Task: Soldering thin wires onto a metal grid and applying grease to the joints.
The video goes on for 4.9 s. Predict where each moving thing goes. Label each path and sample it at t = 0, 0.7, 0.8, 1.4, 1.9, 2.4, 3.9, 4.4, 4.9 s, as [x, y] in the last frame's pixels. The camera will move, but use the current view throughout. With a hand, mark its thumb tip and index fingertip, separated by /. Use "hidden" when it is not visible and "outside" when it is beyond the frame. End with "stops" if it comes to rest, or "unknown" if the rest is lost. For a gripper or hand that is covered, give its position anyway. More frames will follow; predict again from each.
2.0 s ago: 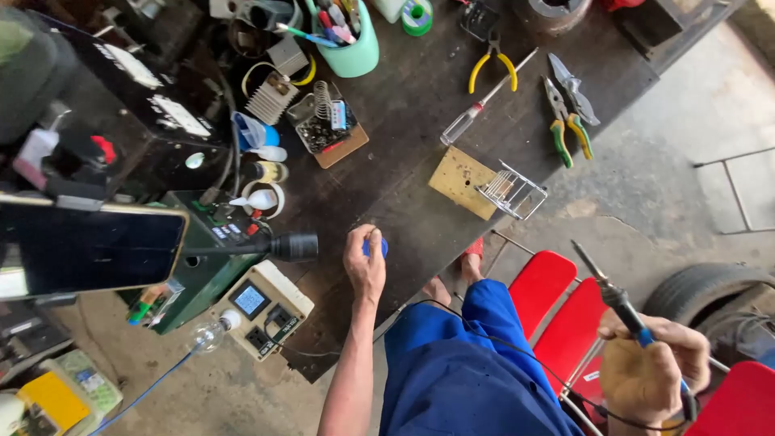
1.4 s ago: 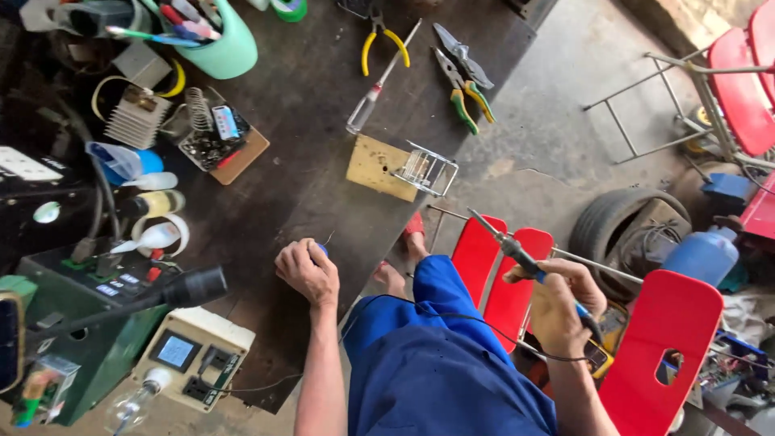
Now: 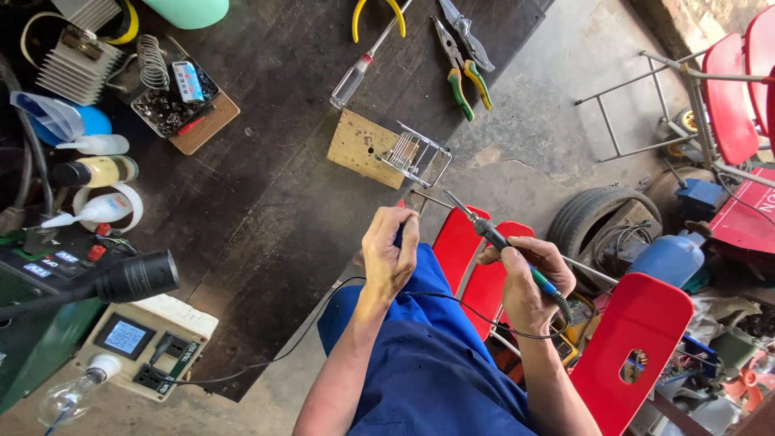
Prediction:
soldering iron with blue-green handle: [498, 242] [490, 238] [486, 239] [479, 237] stops
blue spool of solder wire: [398, 235] [404, 224] [404, 222] [405, 219] [403, 223] [403, 222] [403, 218] [383, 238] [384, 237]
left hand: [414, 217]/[418, 217] [420, 203]/[420, 205] [419, 202]/[420, 205] [417, 199]/[419, 203] [417, 203]/[418, 205] [412, 202]/[416, 206] [413, 203]/[414, 208] [397, 223]/[397, 228] [398, 220]/[397, 220]
right hand: [503, 250]/[510, 241] [492, 242]/[500, 236] [485, 241]/[493, 238] [466, 240]/[475, 235] [471, 245]/[479, 239] [477, 248]/[483, 244] stops

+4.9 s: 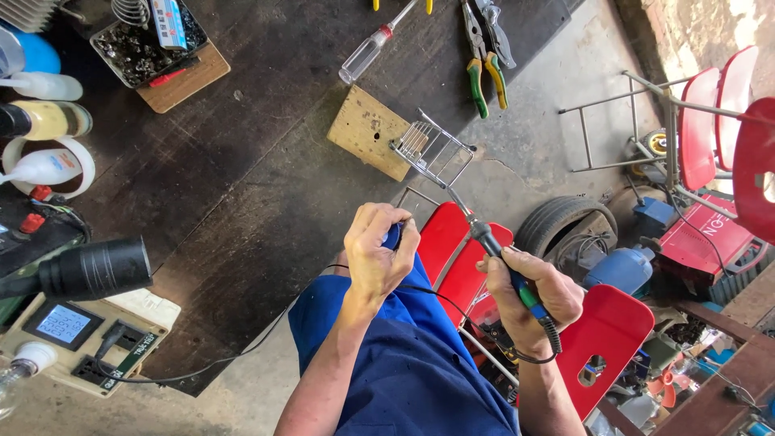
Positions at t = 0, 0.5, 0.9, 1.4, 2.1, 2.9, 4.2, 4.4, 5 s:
soldering iron with blue-green handle: [493, 247] [492, 244] [493, 245] [493, 244] [493, 245] [492, 246] [506, 232] [509, 228] [508, 226]
blue spool of solder wire: [392, 236] [409, 225] [416, 220] [419, 219] [379, 225] [292, 229] [295, 229] stops
left hand: [409, 218]/[409, 219] [426, 207]/[427, 206] [428, 199]/[430, 200] [432, 199]/[435, 200] [391, 206]/[393, 206] [299, 210]/[293, 209] [297, 210]/[297, 210] [298, 210]/[297, 210] [301, 209]/[306, 211]
right hand: [489, 261]/[500, 259] [492, 258]/[502, 255] [494, 259]/[503, 255] [494, 258]/[501, 253] [499, 257]/[505, 259] [496, 261]/[503, 262] [515, 234]/[510, 236] [520, 228]/[518, 232] [514, 226]/[514, 229]

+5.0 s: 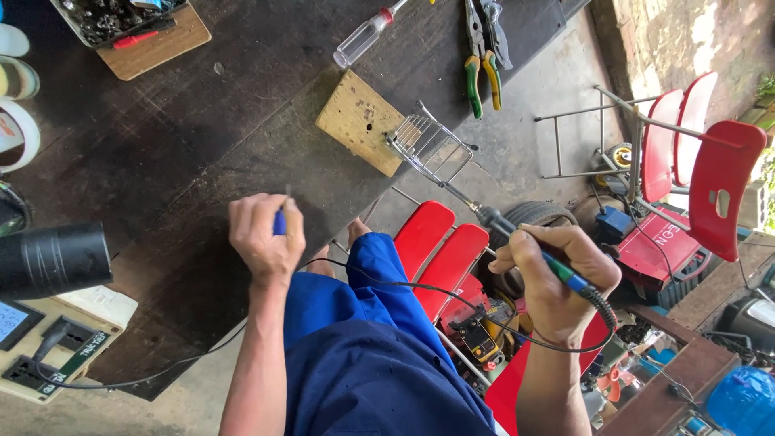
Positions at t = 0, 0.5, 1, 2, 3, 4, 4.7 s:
soldering iron with blue-green handle: [507, 230] [511, 221] [509, 221] [509, 222] [506, 226] [493, 246] [490, 248]
blue spool of solder wire: [280, 223] [414, 228] [421, 217] [420, 214] [401, 224] [313, 206] [314, 207]
left hand: [284, 199]/[289, 201] [426, 208]/[428, 210] [438, 201]/[436, 202] [437, 202]/[438, 204] [418, 211]/[419, 209] [327, 188]/[323, 187] [326, 188]/[323, 188]
right hand: [514, 230]/[513, 233] [528, 215]/[523, 233] [527, 218]/[521, 231] [529, 222]/[525, 230] [520, 228]/[520, 238] [497, 262]/[509, 264] [491, 265]/[502, 267]

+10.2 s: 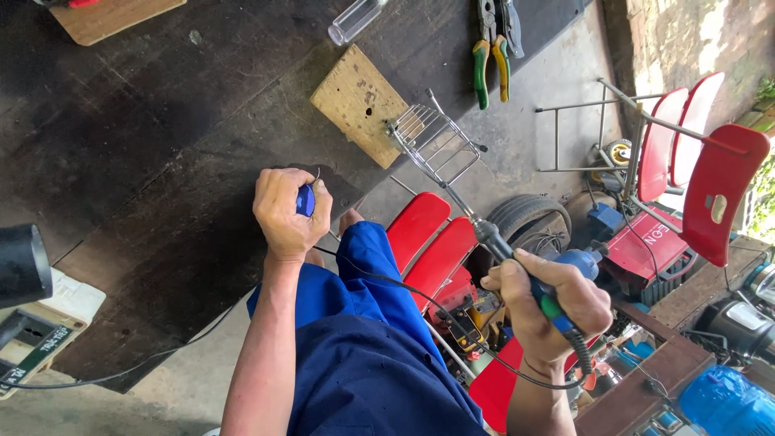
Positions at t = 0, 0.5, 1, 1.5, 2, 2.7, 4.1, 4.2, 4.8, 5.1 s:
soldering iron with blue-green handle: [500, 248] [498, 249] [492, 258] [490, 257] [489, 255] [486, 256] [552, 234] [565, 229] [609, 209] [616, 240]
blue spool of solder wire: [305, 200] [306, 201] [306, 200] [306, 201] [306, 200] [307, 200] hidden hidden [468, 288] [435, 277]
left hand: [320, 181]/[314, 180] [320, 181]/[314, 180] [319, 181]/[314, 180] [319, 181]/[314, 180] [321, 182]/[313, 179] [321, 181]/[314, 181] [534, 274]/[529, 267] [546, 268]/[541, 263] [491, 266]/[497, 269] [452, 248]/[458, 253]
right hand: [513, 260]/[515, 264] [508, 260]/[513, 260] [488, 275]/[503, 279] [487, 273]/[504, 278] [487, 267]/[499, 276] [487, 271]/[501, 277] [526, 268]/[561, 267] [545, 267]/[576, 263] [589, 238]/[611, 241] [695, 267]/[638, 241]

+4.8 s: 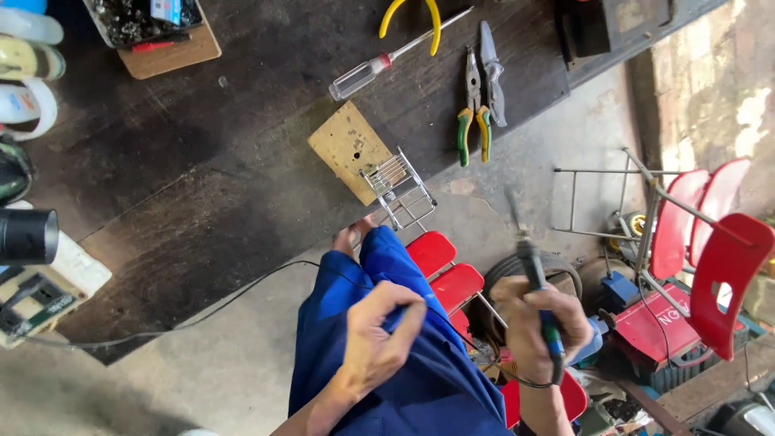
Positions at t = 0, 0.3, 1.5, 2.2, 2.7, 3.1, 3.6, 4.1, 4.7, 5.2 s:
soldering iron with blue-green handle: [534, 272] [531, 300] [509, 237] [504, 233] [504, 237] [504, 237] [503, 239] [500, 240] [495, 246] [498, 248]
blue spool of solder wire: [394, 320] [364, 304] [400, 267] [401, 264] [402, 262] [400, 263] [399, 262] [400, 259] [374, 283] [384, 274]
left hand: [419, 305]/[422, 308] [385, 281]/[387, 286] [411, 238]/[410, 240] [413, 235]/[411, 237] [411, 235]/[409, 239] [407, 237]/[408, 239] [405, 236]/[404, 239] [403, 237]/[400, 240] [381, 261]/[380, 266] [387, 251]/[384, 259]
right hand: [517, 296]/[529, 301] [590, 338]/[551, 305] [507, 242]/[521, 233] [502, 234]/[515, 226] [501, 243]/[514, 236] [506, 240]/[517, 246] [506, 241]/[515, 246] [503, 239]/[510, 248] [500, 248]/[505, 254] [502, 246]/[509, 249]

